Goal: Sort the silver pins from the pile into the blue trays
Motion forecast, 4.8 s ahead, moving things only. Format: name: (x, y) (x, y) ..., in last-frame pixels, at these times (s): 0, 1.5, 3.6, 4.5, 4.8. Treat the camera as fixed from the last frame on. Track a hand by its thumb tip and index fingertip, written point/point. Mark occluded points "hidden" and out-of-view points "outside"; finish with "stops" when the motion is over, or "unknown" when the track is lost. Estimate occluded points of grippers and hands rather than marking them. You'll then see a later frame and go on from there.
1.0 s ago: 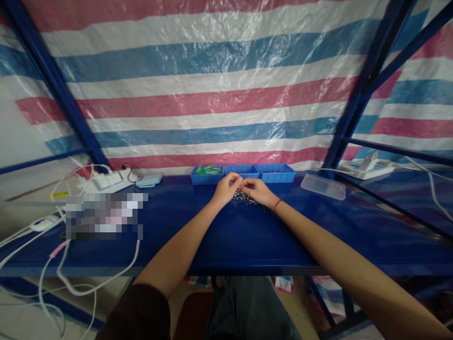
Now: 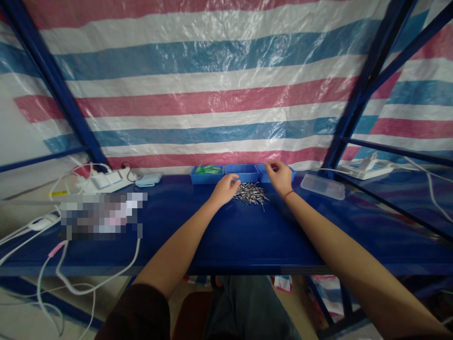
silver pin: hidden (243, 180) (271, 172) hidden hidden
left hand: (239, 182)/(240, 179) (240, 182)/(242, 184) (236, 194)/(239, 193) (239, 197)/(240, 199) (240, 199)/(240, 200)
right hand: (267, 165)/(266, 168) (244, 182)/(242, 180) (271, 172)/(266, 176) (252, 177)/(252, 184) (252, 178)/(252, 185)

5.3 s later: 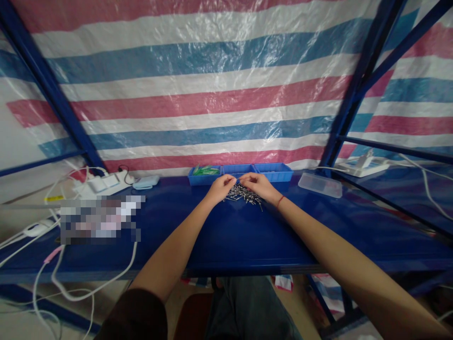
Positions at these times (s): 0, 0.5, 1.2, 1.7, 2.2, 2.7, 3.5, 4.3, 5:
silver pin: (236, 180) (240, 179) (240, 179) (269, 169) hidden hidden hidden hidden hidden
silver pin: hidden hidden hidden hidden hidden (239, 185) (241, 181) (240, 180) (270, 172)
left hand: (236, 180)/(236, 182) (239, 182)/(241, 182) (238, 182)/(237, 180) (241, 190)/(240, 188) (241, 197)/(241, 201) (237, 184)/(239, 186) (241, 184)/(242, 186) (239, 180)/(238, 179) (245, 199)/(246, 198)
right hand: (241, 182)/(240, 182) (240, 179)/(241, 180) (241, 181)/(241, 181) (266, 168)/(265, 175) (262, 169)/(260, 177) (240, 185)/(239, 185) (241, 180)/(241, 180) (242, 182)/(242, 186) (271, 169)/(267, 177)

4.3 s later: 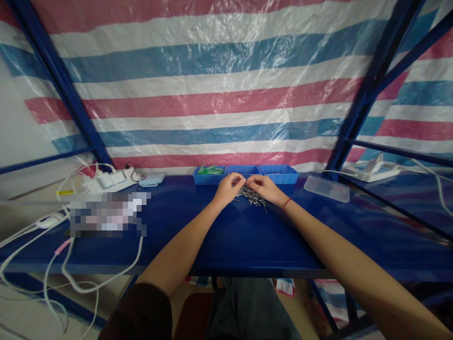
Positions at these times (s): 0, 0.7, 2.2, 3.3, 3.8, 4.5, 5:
silver pin: (246, 180) (276, 173) hidden hidden hidden hidden hidden
silver pin: hidden hidden (247, 179) (252, 169) hidden hidden hidden
silver pin: hidden hidden hidden hidden hidden (234, 196) (242, 184)
left hand: (244, 180)/(243, 179) (250, 200)/(251, 199) (246, 182)/(246, 180) (244, 179)/(242, 173) (237, 185)/(240, 184) (232, 200)/(233, 199) (238, 186)/(239, 188)
right hand: (247, 183)/(247, 187) (277, 171)/(272, 179) (249, 178)/(247, 178) (256, 174)/(256, 178) unknown

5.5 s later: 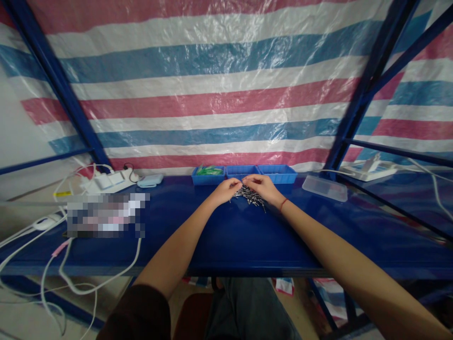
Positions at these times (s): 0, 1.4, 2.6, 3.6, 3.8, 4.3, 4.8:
silver pin: (242, 182) (266, 171) hidden hidden hidden hidden hidden
silver pin: hidden hidden (234, 195) (238, 183) stops
left hand: (242, 185)/(242, 186) (237, 181)/(237, 179) (232, 198)/(235, 198) (238, 184)/(238, 186) (239, 185)/(239, 186) (239, 186)/(239, 186) (238, 183)/(236, 179)
right hand: (244, 182)/(242, 182) (267, 169)/(265, 173) (253, 180)/(248, 179) (239, 184)/(238, 184) stops

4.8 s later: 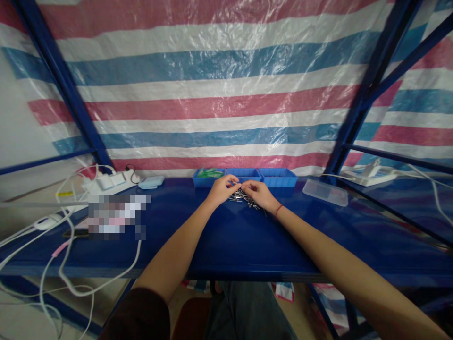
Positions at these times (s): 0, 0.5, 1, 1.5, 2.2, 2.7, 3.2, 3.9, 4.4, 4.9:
silver pin: (241, 185) (281, 177) hidden hidden hidden hidden hidden hidden hidden hidden
silver pin: hidden hidden hidden (241, 188) (243, 187) (242, 185) (245, 182) (281, 173) hidden hidden
left hand: (240, 186)/(238, 182) (239, 191)/(240, 190) (240, 199)/(240, 201) (240, 189)/(240, 187) (242, 185)/(242, 186) (241, 183)/(241, 183) (239, 184)/(239, 184) (247, 204)/(248, 205) (241, 186)/(244, 189) (242, 183)/(243, 182)
right hand: (241, 188)/(241, 189) (281, 175)/(281, 178) (266, 177)/(263, 182) (243, 190)/(241, 193) (242, 193)/(242, 195) (243, 190)/(243, 191) (245, 183)/(245, 186) (280, 174)/(280, 175) (245, 190)/(243, 193) (242, 188)/(242, 193)

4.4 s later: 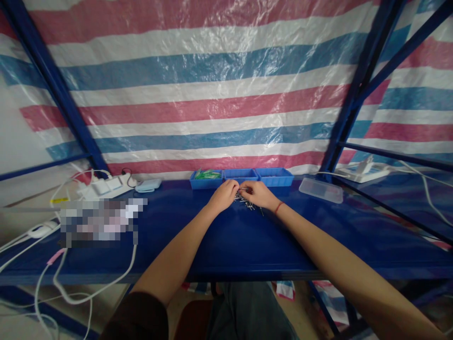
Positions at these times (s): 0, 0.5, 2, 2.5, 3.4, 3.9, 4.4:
silver pin: (239, 188) (240, 185) (271, 163) hidden hidden hidden hidden
silver pin: hidden hidden hidden hidden (242, 184) (241, 181) (245, 172)
left hand: (238, 187)/(240, 190) (239, 184)/(239, 183) (242, 195)/(243, 192) (244, 199)/(247, 198) (241, 187)/(243, 186) (239, 185)/(240, 183) (242, 186)/(240, 178)
right hand: (242, 191)/(240, 193) (239, 189)/(239, 194) (270, 169)/(269, 166) (263, 176)/(260, 174) (242, 183)/(243, 184) (244, 183)/(243, 185) (251, 178)/(249, 182)

